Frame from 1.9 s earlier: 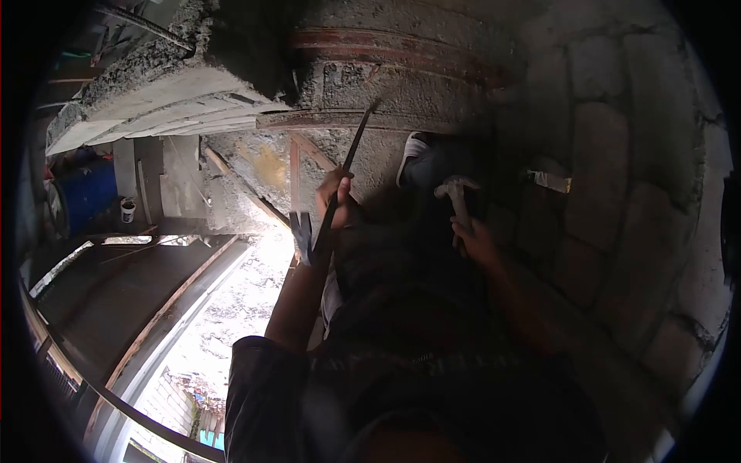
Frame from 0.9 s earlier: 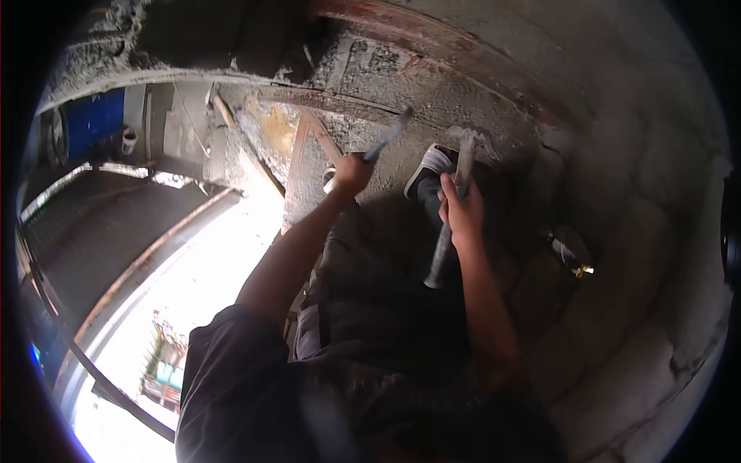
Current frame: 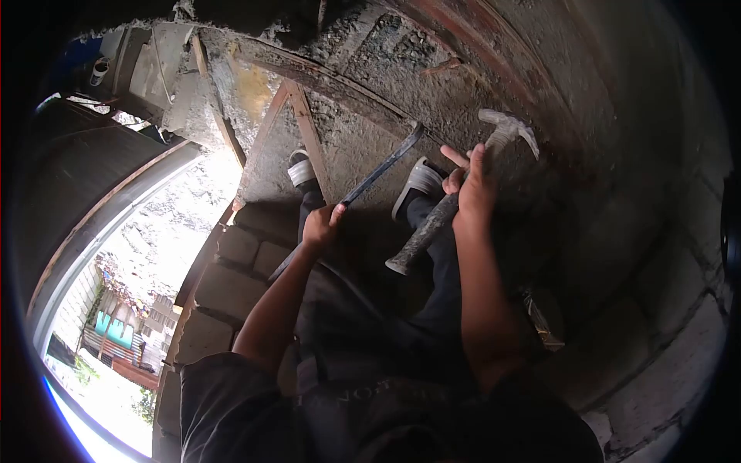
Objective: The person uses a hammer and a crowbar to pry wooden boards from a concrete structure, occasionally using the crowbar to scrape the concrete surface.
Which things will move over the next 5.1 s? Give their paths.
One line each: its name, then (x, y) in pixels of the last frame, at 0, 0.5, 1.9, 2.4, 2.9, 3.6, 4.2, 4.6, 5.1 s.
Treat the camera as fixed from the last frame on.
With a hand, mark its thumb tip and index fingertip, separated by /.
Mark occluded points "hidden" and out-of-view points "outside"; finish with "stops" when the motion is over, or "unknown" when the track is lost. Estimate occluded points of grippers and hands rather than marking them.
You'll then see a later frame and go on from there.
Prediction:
metal crowbar: (350, 198) (353, 192) (358, 184) (356, 186) (373, 186) (360, 202) (366, 224) (362, 201) (362, 204)
claw hammer: (465, 185) (453, 177) (438, 186) (412, 191) (420, 189) (420, 185) (424, 182) (414, 182) (405, 183)
left hand: (345, 203)/(335, 215) (349, 191)/(341, 203) (351, 188)/(347, 192) (339, 198)/(336, 201) (318, 219)/(313, 219) (313, 242)/(307, 247) (321, 283)/(317, 293) (312, 244)/(307, 252) (313, 242)/(307, 248)
right hand: (483, 140)/(463, 146) (449, 146)/(446, 159) (414, 176)/(418, 186) (398, 183)/(403, 191) (405, 187)/(411, 192) (408, 175)/(413, 189) (416, 167)/(421, 183) (402, 170)/(409, 182) (392, 180)/(398, 189)

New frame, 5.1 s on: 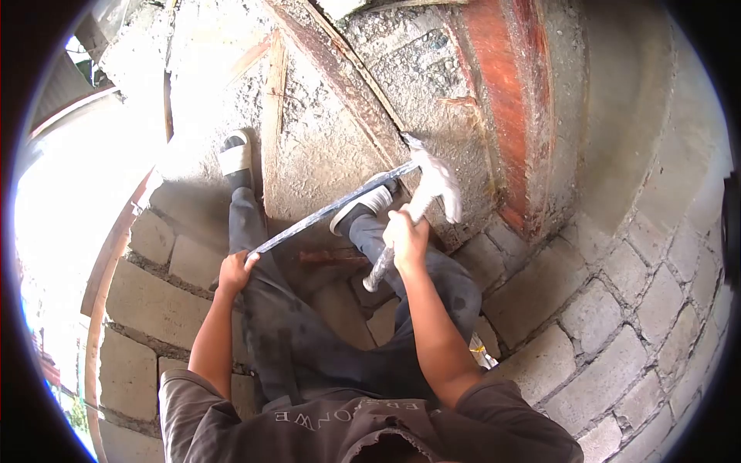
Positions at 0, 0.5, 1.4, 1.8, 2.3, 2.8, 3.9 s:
metal crowbar: (320, 215) (324, 213) (336, 236) (351, 245) (323, 207) (321, 203) (323, 197)
claw hammer: (411, 214) (455, 226) (422, 216) (430, 214) (439, 218) (416, 216) (403, 213)
left hand: (258, 252)/(246, 257) (260, 250)/(250, 256) (275, 297)/(265, 310) (294, 319)/(283, 337) (254, 244)/(244, 251) (257, 233)/(245, 240) (258, 223)/(245, 230)
right hand: (396, 207)/(402, 219) (426, 209)/(433, 218) (407, 205)/(414, 217) (417, 201)/(424, 213) (415, 208)/(421, 219) (400, 209)/(406, 218) (386, 202)/(393, 210)

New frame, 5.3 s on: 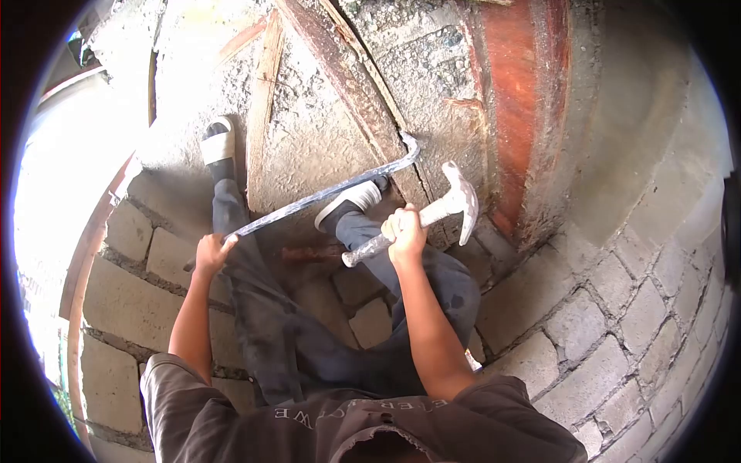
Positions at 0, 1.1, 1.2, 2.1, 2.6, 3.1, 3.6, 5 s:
metal crowbar: (303, 204) (305, 220) (305, 222) (295, 186) (286, 188) (289, 194) (300, 201) (224, 137)
claw hammer: (421, 220) (401, 213) (402, 213) (391, 207) (381, 198) (377, 198) (381, 198) (308, 137)
left hand: (237, 236)/(225, 244) (241, 258)/(230, 268) (242, 265)/(230, 278) (226, 206)/(212, 211) (224, 194)/(216, 208) (227, 202)/(220, 215) (228, 215)/(223, 227) (161, 179)/(165, 200)
right hand: (402, 204)/(408, 217) (385, 200)/(390, 211) (387, 200)/(391, 211) (385, 182)/(381, 177) (378, 166)/(369, 162) (373, 165)/(365, 159) (378, 165)/(371, 160) (301, 83)/(300, 77)

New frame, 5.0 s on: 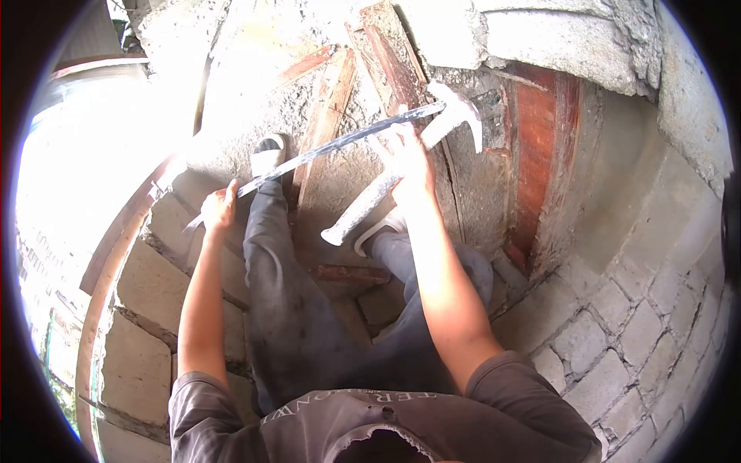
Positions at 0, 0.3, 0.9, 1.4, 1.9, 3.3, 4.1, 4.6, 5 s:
claw hammer: (403, 166) (415, 180) (426, 173) (469, 172) (494, 171) (400, 164) (378, 157) (358, 147) (355, 142)
left hand: (234, 178)/(230, 199) (235, 171)/(229, 191) (235, 180)/(230, 193) (230, 174)/(225, 198) (233, 172)/(228, 196) (242, 182)/(232, 199) (234, 175)/(229, 194) (230, 172)/(230, 174) (237, 175)/(236, 176)
right hand: (407, 125)/(399, 119) (417, 146)/(403, 151) (418, 152)/(422, 174) (456, 147)/(454, 165) (476, 147)/(479, 162) (395, 134)/(385, 129) (376, 126)/(370, 118) (370, 115)/(368, 111) (367, 111)/(367, 112)

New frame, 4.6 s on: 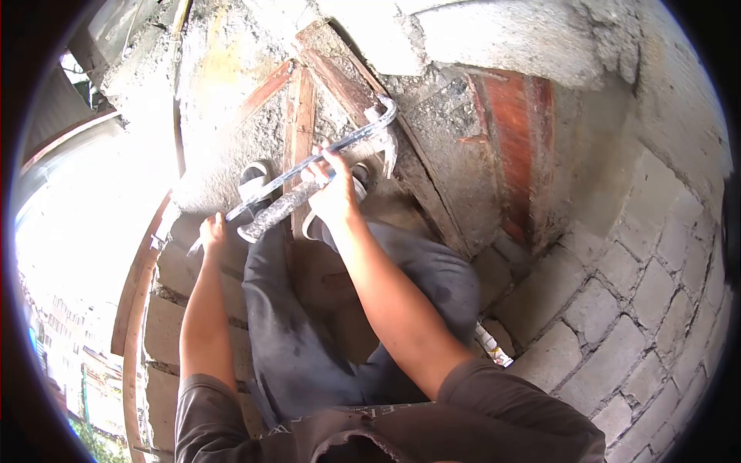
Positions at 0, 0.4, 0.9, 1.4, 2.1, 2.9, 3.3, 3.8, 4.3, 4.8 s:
metal crowbar: (293, 172) (294, 177) (290, 174) (296, 173) (435, 448) (322, 355) (278, 358) (451, 382) (514, 435) outside
claw hammer: (324, 179) (320, 174) (316, 171) (312, 194) (541, 439) (398, 358) (389, 374) (415, 388) (489, 456) outside
left hand: (219, 214)/(220, 216) (227, 216)/(226, 217) (226, 212)/(224, 211) (215, 187)/(215, 184) (309, 447)/(267, 412) (231, 441)/(189, 417) (201, 444)/(158, 422) (430, 451)/(359, 452) (502, 440)/(496, 431) (496, 436)/(494, 420)
right hand: (327, 146)/(327, 139) (325, 141)/(326, 141) (321, 143)/(326, 140) (326, 157)/(332, 156) (563, 421)/(564, 417) (393, 357)/(384, 352) (389, 374)/(381, 369) (431, 371)/(417, 376) (520, 446)/(516, 427) outside

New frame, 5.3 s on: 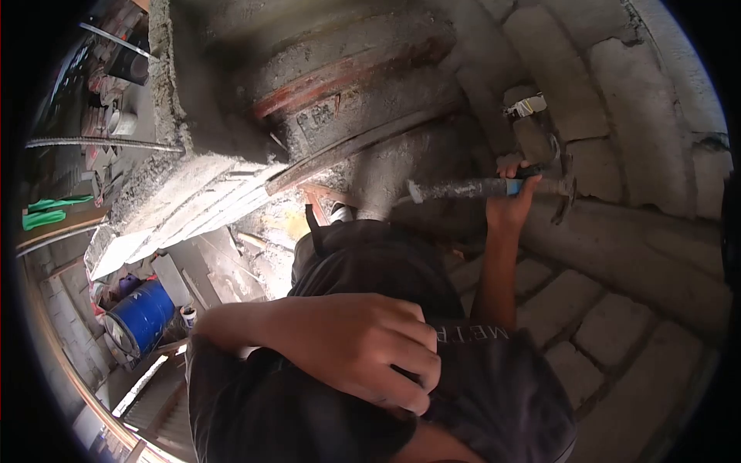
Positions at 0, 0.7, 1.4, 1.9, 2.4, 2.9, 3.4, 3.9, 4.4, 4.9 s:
metal crowbar: (492, 182) (479, 170) (398, 197) (398, 189) (366, 197) (337, 173) (313, 171) (308, 172) (307, 177) (290, 189)
claw hammer: (498, 188) (505, 178) (468, 197) (464, 204) (477, 240) (413, 203) (348, 178) (341, 177) (334, 179) (312, 196)
left hand: (401, 408)/(434, 402) (410, 443)/(406, 420) (333, 229)/(327, 227) (365, 217)/(350, 191) (345, 199)/(339, 186) (327, 170)/(320, 166) (306, 164)/(301, 166) (304, 164)/(297, 166) (299, 176)/(298, 166) (291, 173)/(284, 174)
right hand: (542, 173)/(523, 162) (550, 163)/(532, 147) (512, 164)/(487, 154) (539, 185)/(509, 171) (526, 210)/(496, 182) (433, 142)/(404, 162) (356, 140)/(342, 165) (349, 141)/(336, 166) (339, 146)/(330, 175) (313, 168)/(306, 196)

